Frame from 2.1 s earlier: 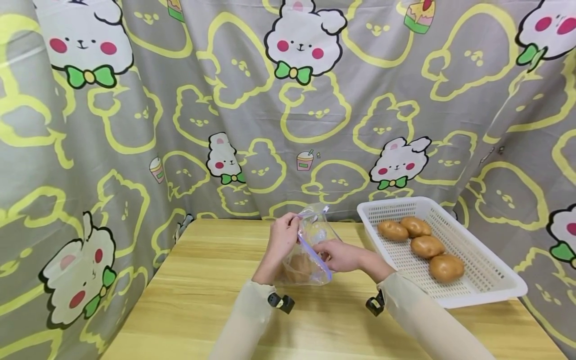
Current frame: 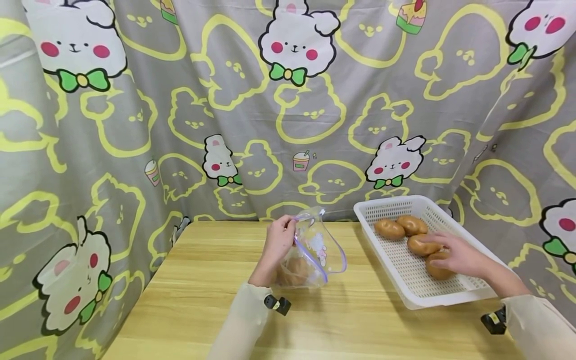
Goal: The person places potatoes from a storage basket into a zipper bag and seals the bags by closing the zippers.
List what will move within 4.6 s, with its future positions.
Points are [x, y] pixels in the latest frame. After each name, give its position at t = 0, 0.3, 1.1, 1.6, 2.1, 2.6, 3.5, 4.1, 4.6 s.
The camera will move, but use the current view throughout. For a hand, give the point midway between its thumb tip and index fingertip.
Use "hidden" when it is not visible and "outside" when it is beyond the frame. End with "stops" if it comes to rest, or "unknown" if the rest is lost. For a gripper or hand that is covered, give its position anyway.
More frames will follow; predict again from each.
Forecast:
brown potato: [442, 265] [442, 265] [440, 266] [439, 270] [437, 274] [437, 274] [429, 251] [404, 242] [378, 235]
right hand: [426, 255] [433, 259] [437, 265] [435, 266] [435, 271] [436, 274] [425, 250] [401, 241] [376, 233]

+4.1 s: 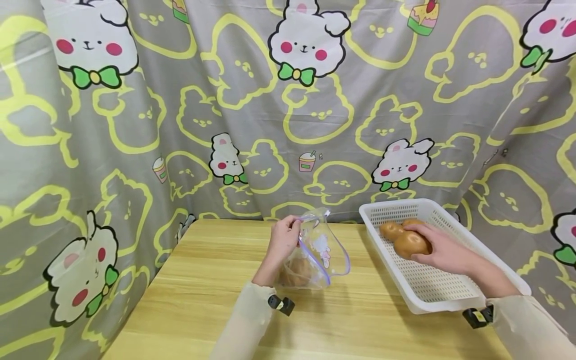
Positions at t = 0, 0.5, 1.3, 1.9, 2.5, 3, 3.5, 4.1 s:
brown potato: [411, 245] [385, 237] [350, 242] [336, 249] [327, 257] [323, 262] [319, 264] [317, 267]
right hand: [408, 244] [383, 235] [349, 240] [333, 249] [324, 259] [320, 263] [320, 267] [324, 270]

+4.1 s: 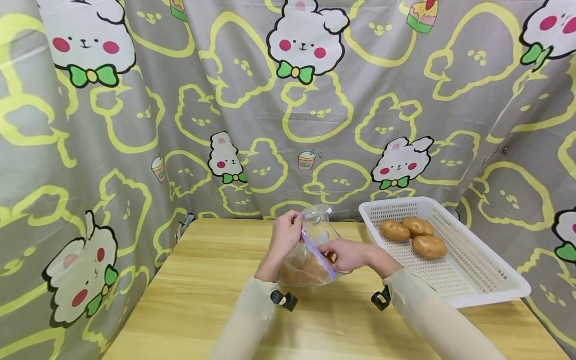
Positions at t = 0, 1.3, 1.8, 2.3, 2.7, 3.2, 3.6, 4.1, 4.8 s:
right hand: [324, 269] [324, 261] [368, 244] [418, 245] [432, 255] [433, 254] [432, 258] stops

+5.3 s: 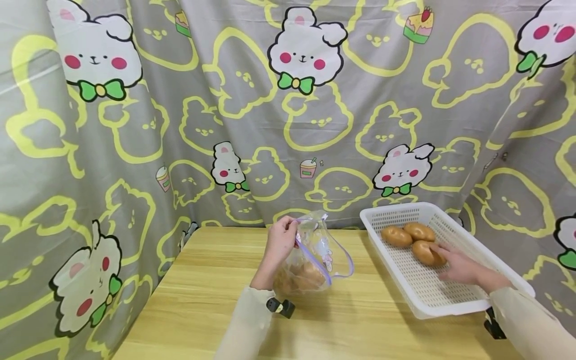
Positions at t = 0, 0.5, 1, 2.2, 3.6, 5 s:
brown potato: [428, 254] [427, 254] [426, 256] [430, 270] [400, 250] [324, 255]
right hand: [438, 265] [434, 263] [431, 267] [429, 271] [399, 251] [323, 252]

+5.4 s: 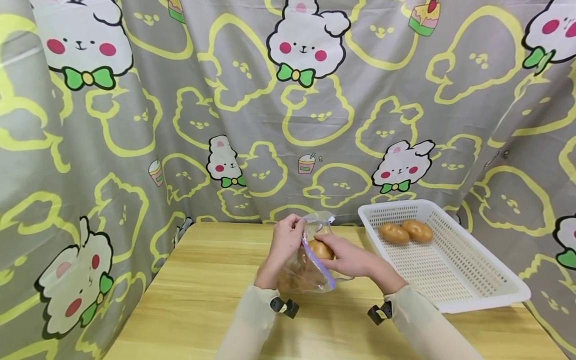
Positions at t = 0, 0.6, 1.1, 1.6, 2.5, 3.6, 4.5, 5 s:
brown potato: [317, 252] [314, 250] [314, 246] [297, 263] stops
right hand: [315, 250] [312, 249] [315, 245] [316, 244] [363, 220] [393, 230] stops

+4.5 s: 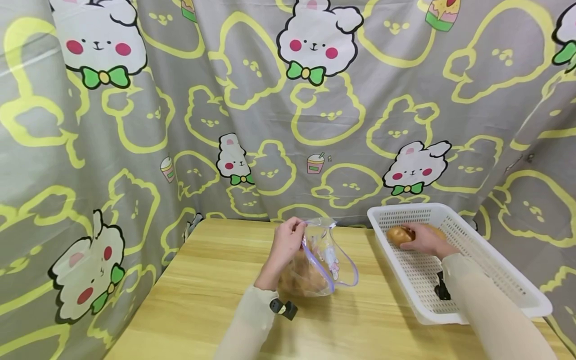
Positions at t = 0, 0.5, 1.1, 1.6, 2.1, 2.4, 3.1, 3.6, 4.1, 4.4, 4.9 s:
brown potato: [400, 236] [399, 239] [401, 246] [407, 235] [403, 225] [391, 228] [367, 244] [342, 256] [334, 259] [332, 261] [328, 264]
right hand: [403, 237] [401, 236] [404, 247] [409, 236] [403, 223] [390, 227] [367, 243] [342, 254] [333, 258] [331, 262] [325, 267]

